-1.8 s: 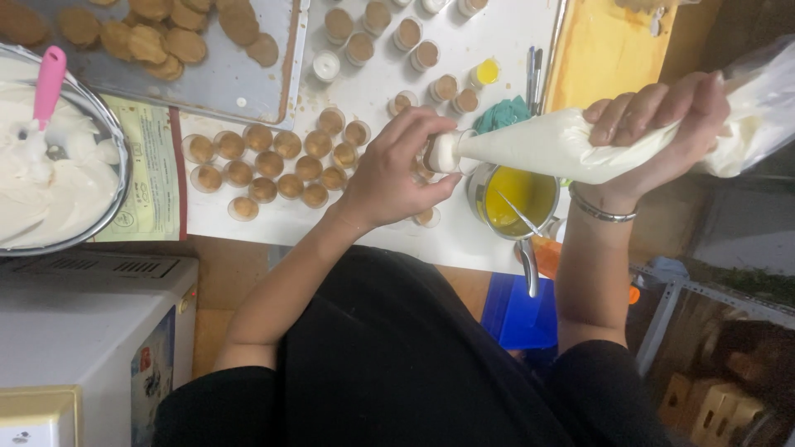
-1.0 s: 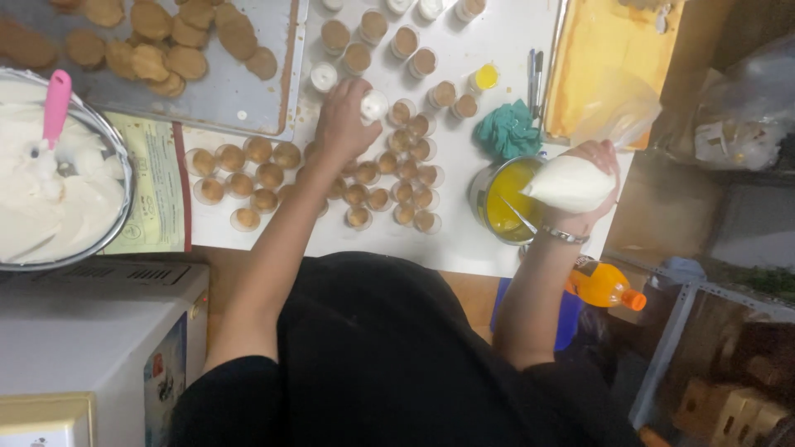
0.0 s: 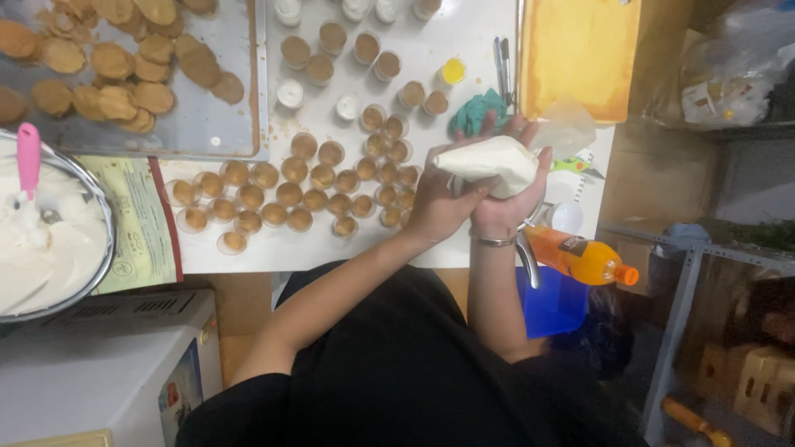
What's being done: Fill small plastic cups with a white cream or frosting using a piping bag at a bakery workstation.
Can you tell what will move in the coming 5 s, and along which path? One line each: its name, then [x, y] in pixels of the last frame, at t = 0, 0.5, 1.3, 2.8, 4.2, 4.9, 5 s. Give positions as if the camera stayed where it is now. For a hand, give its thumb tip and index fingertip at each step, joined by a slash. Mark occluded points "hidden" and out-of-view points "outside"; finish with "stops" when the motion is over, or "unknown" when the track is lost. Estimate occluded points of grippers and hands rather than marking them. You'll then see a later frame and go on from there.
piping bag of white cream: [499, 163] [529, 154] [566, 159] [579, 155] [557, 184] [565, 170] [559, 171]
small clear plastic dessert cup: [373, 119] [376, 123] [411, 161] [421, 181] hidden [363, 131] [363, 131]
small clear plastic dessert cup: [394, 128] [394, 128] hidden hidden hidden [404, 191] [406, 198]
left hand: [493, 186]/[480, 143] [366, 134]/[381, 104] [431, 183]/[420, 132] [431, 207]/[420, 151] [395, 142]/[406, 114] [431, 200]/[415, 157] [433, 207]/[421, 164]
right hand: [552, 151]/[534, 125] [567, 144]/[561, 140] [639, 126]/[606, 136] [683, 112]/[637, 142] [592, 161]/[591, 181] [644, 135]/[610, 155] [644, 136]/[604, 157]

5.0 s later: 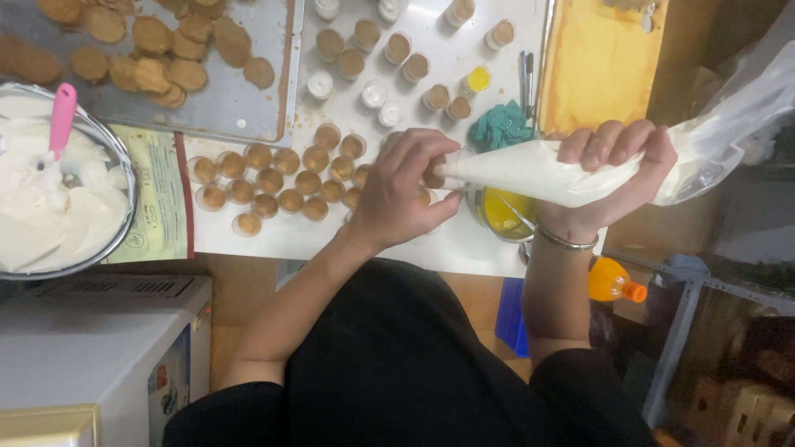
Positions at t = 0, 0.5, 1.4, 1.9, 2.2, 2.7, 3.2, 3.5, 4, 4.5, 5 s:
piping bag of white cream: [581, 170] [581, 173] [585, 171] [592, 187] [591, 208] [545, 204] [591, 186] [591, 184] [596, 184] [597, 183] [591, 188]
small clear plastic dessert cup: [443, 170] [441, 181] [442, 179] [431, 125] stops
small clear plastic dessert cup: hidden hidden hidden hidden hidden [396, 146] [436, 154] [452, 175] [457, 180] [455, 178] [396, 146]
left hand: [456, 193]/[451, 147] [453, 198]/[449, 155] [453, 199]/[448, 151] [432, 142]/[431, 103] [413, 128]/[424, 105] [380, 150]/[403, 134] [450, 176]/[450, 130] [468, 200]/[469, 154] [470, 203]/[471, 158] [466, 204]/[466, 156] [393, 160]/[394, 129]
right hand: [668, 141]/[628, 158] [664, 140]/[610, 165] [677, 132]/[632, 160] [631, 155]/[620, 177] [620, 179]/[616, 195] [586, 183]/[567, 177] [684, 171]/[646, 192] [683, 164]/[639, 187] [696, 165]/[646, 188] [703, 152]/[651, 182] [639, 160]/[634, 186]

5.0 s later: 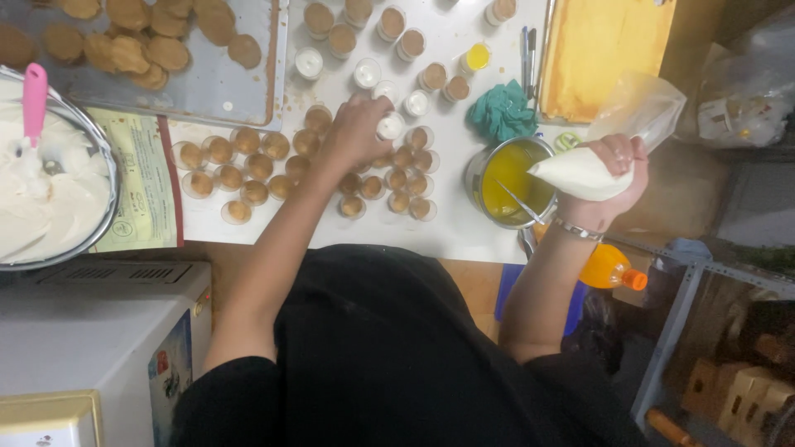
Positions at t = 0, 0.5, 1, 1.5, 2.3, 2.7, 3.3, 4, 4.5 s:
piping bag of white cream: [591, 169] [588, 177] [599, 169] [589, 154] [588, 153] [619, 156] [621, 179] [518, 105] [523, 113]
small clear plastic dessert cup: [419, 138] [419, 138] [456, 136] [453, 151] [454, 152] [445, 136] hidden hidden hidden
left hand: [388, 141]/[388, 108] [414, 122]/[424, 120] [457, 159]/[461, 122] [462, 178]/[474, 127] [456, 175]/[464, 127] [447, 150]/[455, 116] [500, 151]/[527, 76] [545, 171]/[541, 125] [552, 129]/[537, 132]
right hand: [643, 139]/[636, 167] [636, 153]/[627, 178] [683, 149]/[653, 166] [694, 132]/[639, 150] [697, 121]/[643, 141] [705, 126]/[675, 160] [608, 166]/[575, 184] [484, 163]/[501, 111] [491, 143]/[477, 123]

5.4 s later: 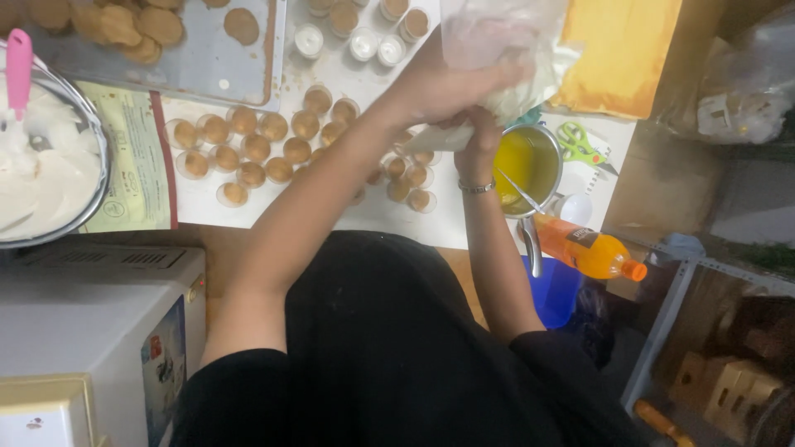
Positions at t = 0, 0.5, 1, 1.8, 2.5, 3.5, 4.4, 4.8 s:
piping bag of white cream: [503, 68] [490, 69] [493, 77] [566, 98] [583, 107] [489, 90] [498, 93] [522, 98]
small clear plastic dessert cup: hidden [382, 142] [395, 141] [407, 141] [410, 141] [383, 95] stops
left hand: [518, 67]/[515, 39] [377, 152]/[380, 124] [397, 158]/[394, 130] [425, 160]/[412, 121] [423, 160]/[412, 118] [381, 128]/[383, 107] [411, 161]/[415, 134] [404, 158]/[413, 134]
right hand: [473, 111]/[456, 117] [449, 105]/[433, 117] [443, 113]/[425, 124] [501, 120]/[489, 137] [524, 112]/[507, 127] [449, 124]/[429, 141] [456, 129]/[438, 146] [471, 130]/[450, 145]

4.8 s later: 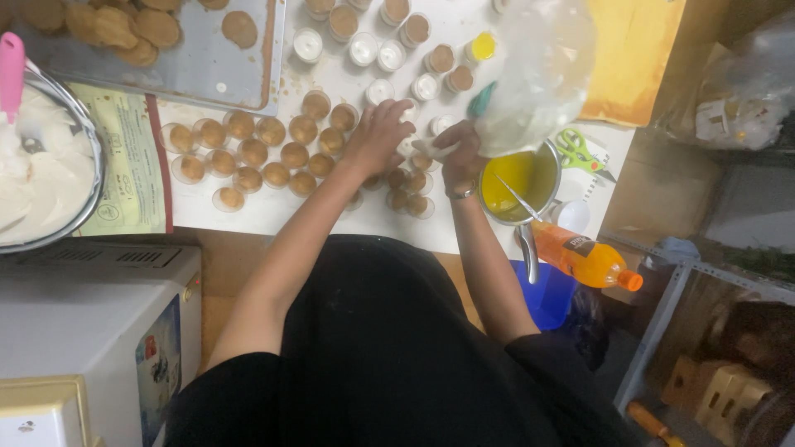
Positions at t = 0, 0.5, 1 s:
left hand: [402, 157]/[411, 132] [423, 160]/[432, 146] [419, 169]/[432, 144]

